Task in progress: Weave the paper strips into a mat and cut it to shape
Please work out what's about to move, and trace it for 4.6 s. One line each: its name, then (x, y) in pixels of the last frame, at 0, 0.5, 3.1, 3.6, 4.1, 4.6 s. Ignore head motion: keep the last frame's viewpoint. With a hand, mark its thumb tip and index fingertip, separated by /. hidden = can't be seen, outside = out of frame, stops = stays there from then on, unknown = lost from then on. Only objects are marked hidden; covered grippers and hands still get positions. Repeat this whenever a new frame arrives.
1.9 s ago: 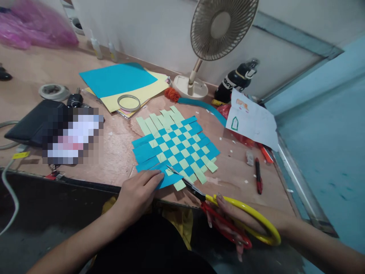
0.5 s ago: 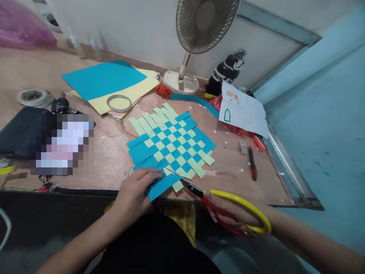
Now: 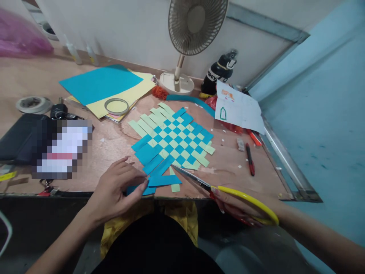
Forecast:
teal and pale green woven paper mat: (173, 142) (176, 137) (175, 133) (178, 136) stops
scissors with red and yellow handles: (217, 192) hidden (207, 182) (214, 189) (212, 188) (209, 187)
left hand: (144, 183)/(150, 180) (156, 175)/(162, 164) (153, 169)/(166, 164) (167, 175)/(175, 172) (172, 177)/(176, 173) (167, 184)/(162, 153)

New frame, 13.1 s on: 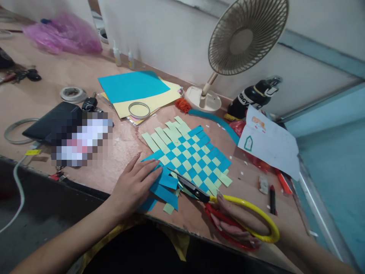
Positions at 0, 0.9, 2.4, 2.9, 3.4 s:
scissors with red and yellow handles: (213, 203) (209, 215) (201, 212) (200, 214) (196, 219)
left hand: (150, 178)/(163, 170) (153, 184)/(163, 180) (150, 180)/(159, 179) stops
right hand: (211, 193)/(220, 228) (210, 206)/(218, 240) (201, 206)/(213, 238) (198, 208)/(200, 233) (199, 211)/(198, 241)

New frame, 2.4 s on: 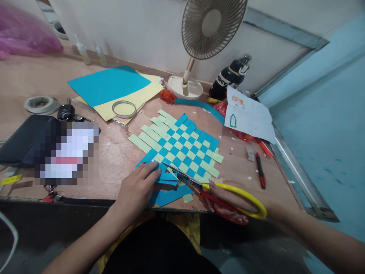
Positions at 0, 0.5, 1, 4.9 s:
scissors with red and yellow handles: (206, 190) (206, 192) (204, 197) (266, 222)
right hand: (206, 184)/(220, 208) (204, 187)/(209, 208) (205, 189)/(209, 215) (266, 229)/(256, 233)

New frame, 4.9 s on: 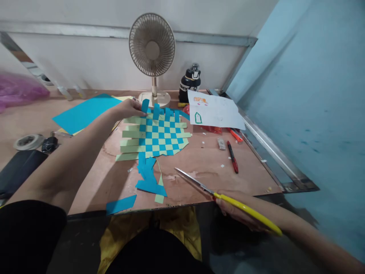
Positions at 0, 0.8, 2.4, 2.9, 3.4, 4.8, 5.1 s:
scissors with red and yellow handles: (220, 198) (212, 190) (193, 163) (212, 162) hidden (211, 163) (211, 163)
right hand: (213, 202)/(218, 212) (206, 199)/(199, 186) (187, 168)/(196, 167) (207, 167)/(211, 163) unknown

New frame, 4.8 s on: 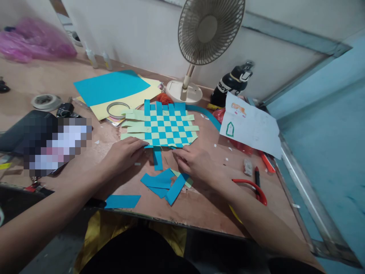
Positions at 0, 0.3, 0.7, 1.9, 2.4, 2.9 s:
left hand: (143, 147)/(148, 146) (145, 153)/(148, 152) (144, 159)/(148, 157) (142, 157)/(148, 155) (144, 162)/(151, 158) unknown
right hand: (177, 157)/(173, 154) (179, 152)/(175, 144) (167, 164)/(169, 145) (168, 173)/(161, 156) (187, 174)/(184, 166) (273, 173)/(267, 176)

